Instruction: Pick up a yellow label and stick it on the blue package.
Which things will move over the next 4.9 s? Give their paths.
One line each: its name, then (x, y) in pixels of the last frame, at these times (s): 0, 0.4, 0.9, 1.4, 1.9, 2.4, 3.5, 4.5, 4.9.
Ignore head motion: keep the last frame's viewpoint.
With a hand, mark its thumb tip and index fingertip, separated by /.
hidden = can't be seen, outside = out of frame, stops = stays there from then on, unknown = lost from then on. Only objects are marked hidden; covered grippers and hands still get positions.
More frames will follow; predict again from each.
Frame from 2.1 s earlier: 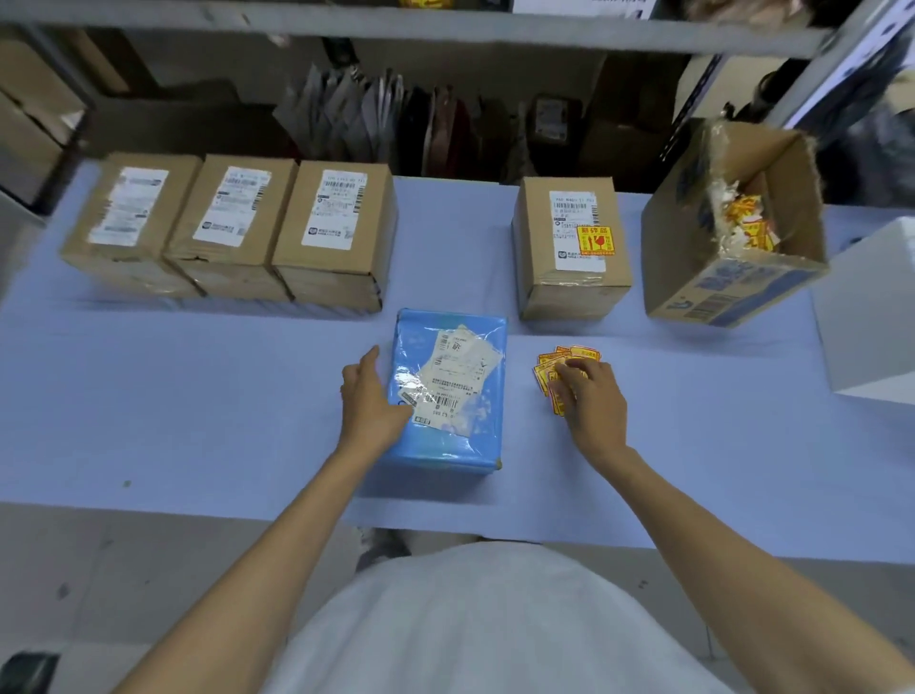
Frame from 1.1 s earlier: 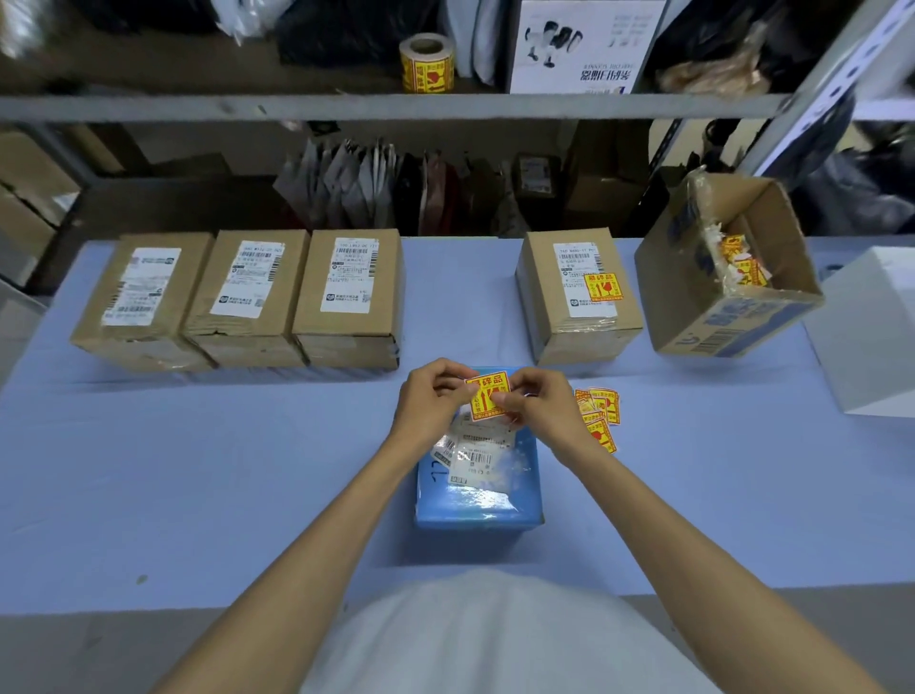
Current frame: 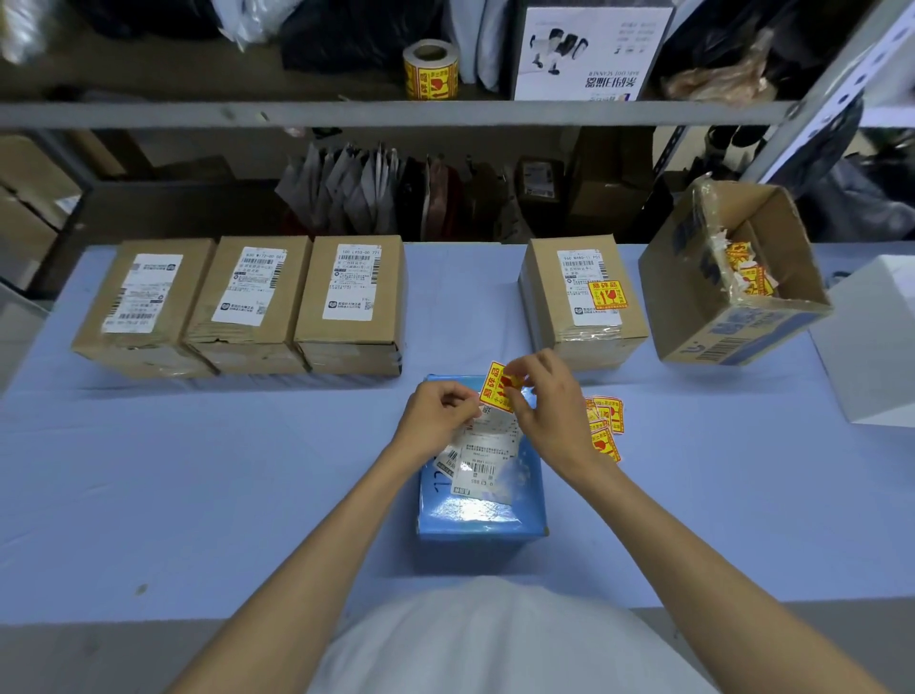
yellow fragile label: (499, 386) (483, 390) (485, 398) (490, 397) (487, 400) (490, 395) (488, 393) (480, 383) (483, 384)
white label backing paper: hidden hidden hidden hidden hidden (483, 395) (472, 390) (464, 372) (439, 362)
left hand: (476, 404)/(481, 403) (477, 404)/(482, 402) (484, 396)/(486, 401) (488, 395)/(490, 400) (489, 396)/(488, 402) (475, 389)/(478, 396) (472, 392)/(476, 386) (468, 373)/(466, 374) (434, 361)/(455, 354)
right hand: (507, 385)/(508, 373) (491, 397)/(485, 393) (486, 395)/(485, 397) (496, 394)/(493, 398) (488, 395)/(489, 399) (500, 391)/(493, 399) (502, 389)/(491, 395) (500, 398)/(490, 401) (509, 392)/(502, 398)

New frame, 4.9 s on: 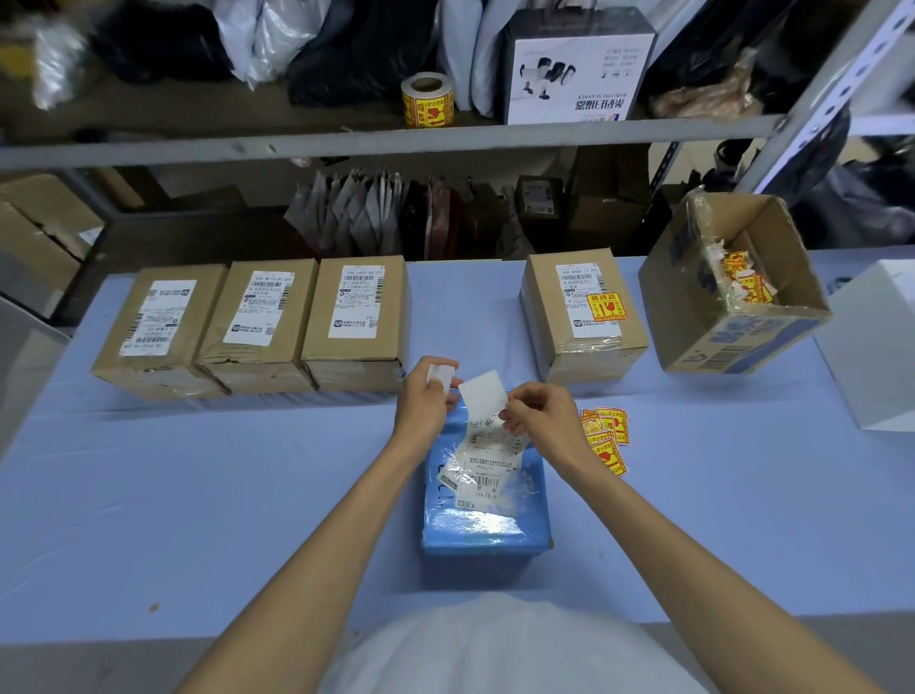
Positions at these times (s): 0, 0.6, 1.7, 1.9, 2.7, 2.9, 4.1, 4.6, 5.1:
yellow fragile label: (483, 396) (489, 392) (492, 400) (489, 406) (491, 415) (488, 388) (504, 463) (505, 484) (504, 483)
left hand: (435, 376)/(456, 368) (430, 405)/(450, 379) (481, 408)/(483, 414) (478, 387)/(480, 410) (484, 394)/(481, 400) (466, 374)/(468, 382) (487, 462)/(483, 458) (491, 481)/(476, 470) (488, 484)/(478, 474)
right hand: (510, 405)/(502, 411) (515, 403)/(506, 407) (512, 393)/(511, 387) (507, 400)/(509, 391) (502, 401)/(518, 371) (508, 396)/(518, 391) (513, 460)/(524, 442) (520, 480)/(537, 471) (520, 479)/(531, 470)

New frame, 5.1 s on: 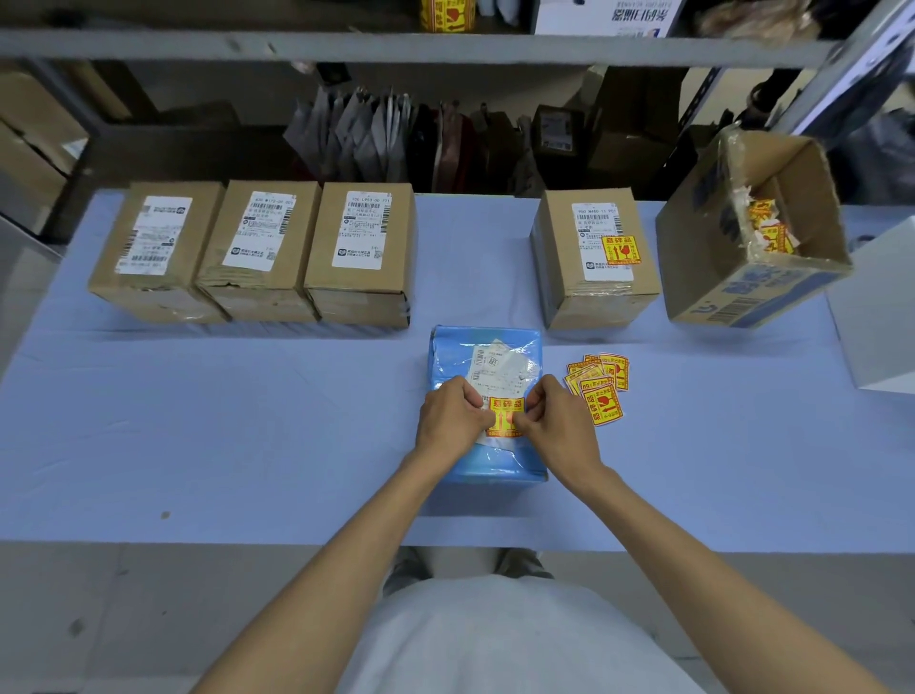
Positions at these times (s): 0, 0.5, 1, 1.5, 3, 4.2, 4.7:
blue package: (488, 403) (488, 403) (488, 403) (488, 403) (489, 329) (485, 262) (485, 262)
yellow fragile label: (505, 418) (507, 418) (507, 418) (507, 418) (509, 337) hidden (504, 267)
white label backing paper: hidden hidden hidden hidden hidden (509, 242) (653, 247)
left hand: (489, 418)/(479, 408) (492, 415)/(479, 407) (500, 430)/(502, 414) (486, 431)/(491, 402) (450, 354)/(437, 320) (518, 251)/(527, 246) (654, 228)/(657, 237)
right hand: (520, 416)/(531, 407) (515, 398)/(545, 393) (514, 413)/(545, 401) (515, 415)/(512, 384) (509, 357)/(530, 332) (523, 243)/(517, 237) (665, 248)/(655, 230)

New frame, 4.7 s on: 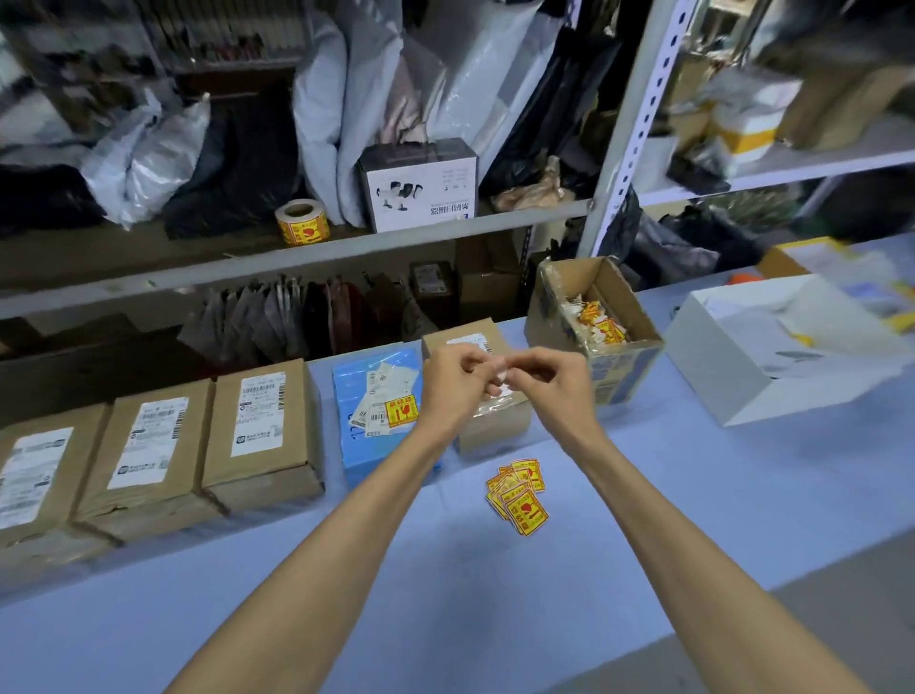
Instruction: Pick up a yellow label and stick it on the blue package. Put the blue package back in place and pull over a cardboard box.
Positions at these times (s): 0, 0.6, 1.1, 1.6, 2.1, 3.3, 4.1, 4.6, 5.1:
white label backing paper: (502, 375) (572, 355) hidden hidden hidden hidden hidden hidden hidden
cardboard box with white shipping label: (263, 434) (263, 434) (263, 434) (263, 434) (263, 434) (273, 427) (284, 550) (401, 556) (423, 521)
left hand: (499, 359)/(502, 366) (566, 353)/(571, 352) (601, 328)/(610, 313) (575, 293)/(580, 295) (355, 391)/(366, 378) (264, 465)/(215, 420) (257, 605)/(227, 541) (394, 608)/(344, 550) (412, 557)/(365, 511)
right hand: (510, 374)/(497, 363) (576, 352)/(573, 344) (620, 316)/(613, 312) (617, 298)/(608, 290) (420, 374)/(412, 360) (276, 467)/(302, 405) (288, 601)/(320, 502) (422, 607)/(440, 507) (444, 554)/(449, 479)

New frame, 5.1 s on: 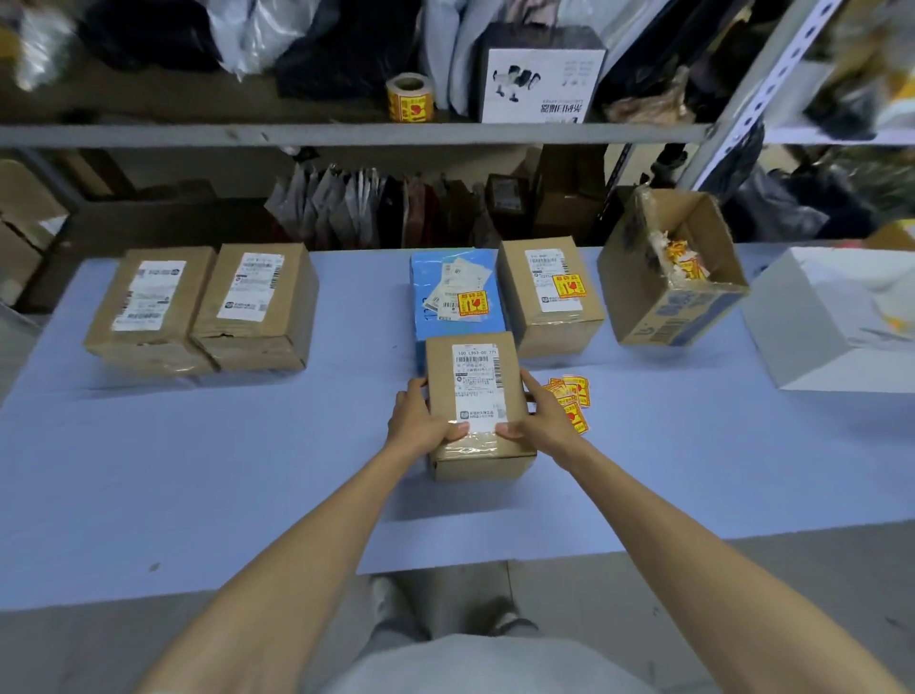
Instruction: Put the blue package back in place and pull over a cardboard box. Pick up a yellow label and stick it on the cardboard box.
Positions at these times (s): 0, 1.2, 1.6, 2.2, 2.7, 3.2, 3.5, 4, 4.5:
yellow fragile label: hidden (571, 422) (543, 381) (511, 388) (499, 398) (521, 380) (499, 368) (494, 368) (489, 366)
left hand: (467, 425)/(429, 381) (466, 431)/(431, 389) (482, 412)/(448, 353) (491, 376)/(490, 377) (491, 368)/(488, 367) (501, 381)/(502, 383) (498, 363)/(500, 368) (496, 351)/(492, 357) (485, 348)/(487, 348)
right hand: (496, 429)/(509, 370) (571, 426)/(592, 416) (535, 385)/(543, 378) (505, 380)/(510, 371) (491, 391)/(502, 369) (516, 370)/(519, 341) (499, 363)/(497, 365) (498, 356)/(494, 360) (495, 356)/(490, 361)

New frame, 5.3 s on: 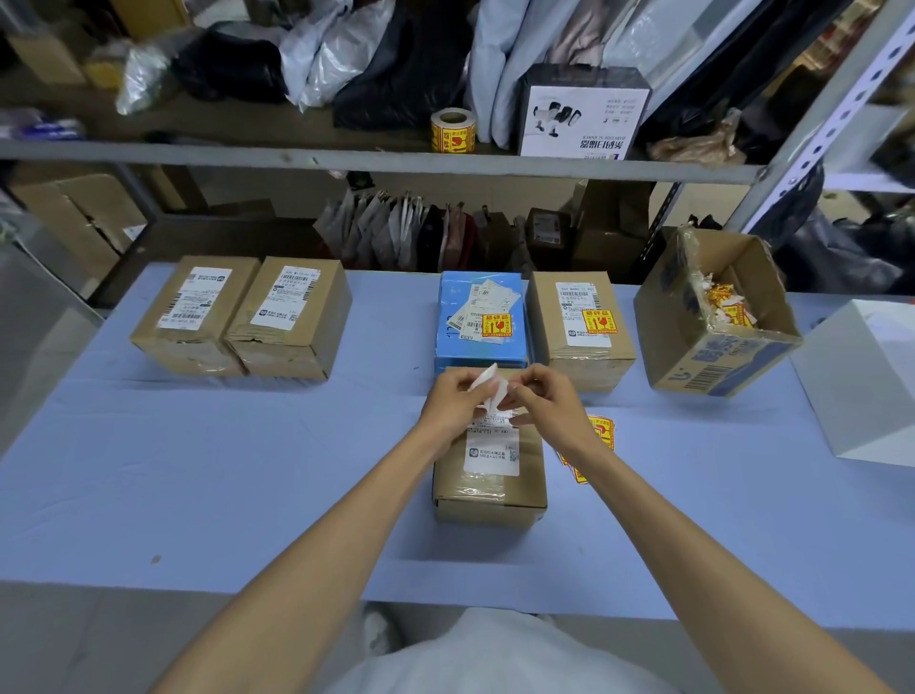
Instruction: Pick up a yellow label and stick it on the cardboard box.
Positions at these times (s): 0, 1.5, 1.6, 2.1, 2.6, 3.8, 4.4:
yellow fragile label: (499, 395) (497, 378) (494, 375) (507, 389) (504, 394) (512, 451) (511, 451)
left hand: (494, 377)/(496, 375) (492, 359)/(491, 384) (488, 370)/(488, 383) (493, 380)/(497, 381) (493, 374)/(487, 389) (504, 447)/(475, 429) (504, 446)/(477, 430)
right hand: (510, 382)/(507, 389) (503, 381)/(499, 383) (496, 389)/(491, 386) (527, 378)/(527, 372) (525, 386)/(531, 374) (538, 451)/(536, 441) (528, 450)/(536, 442)

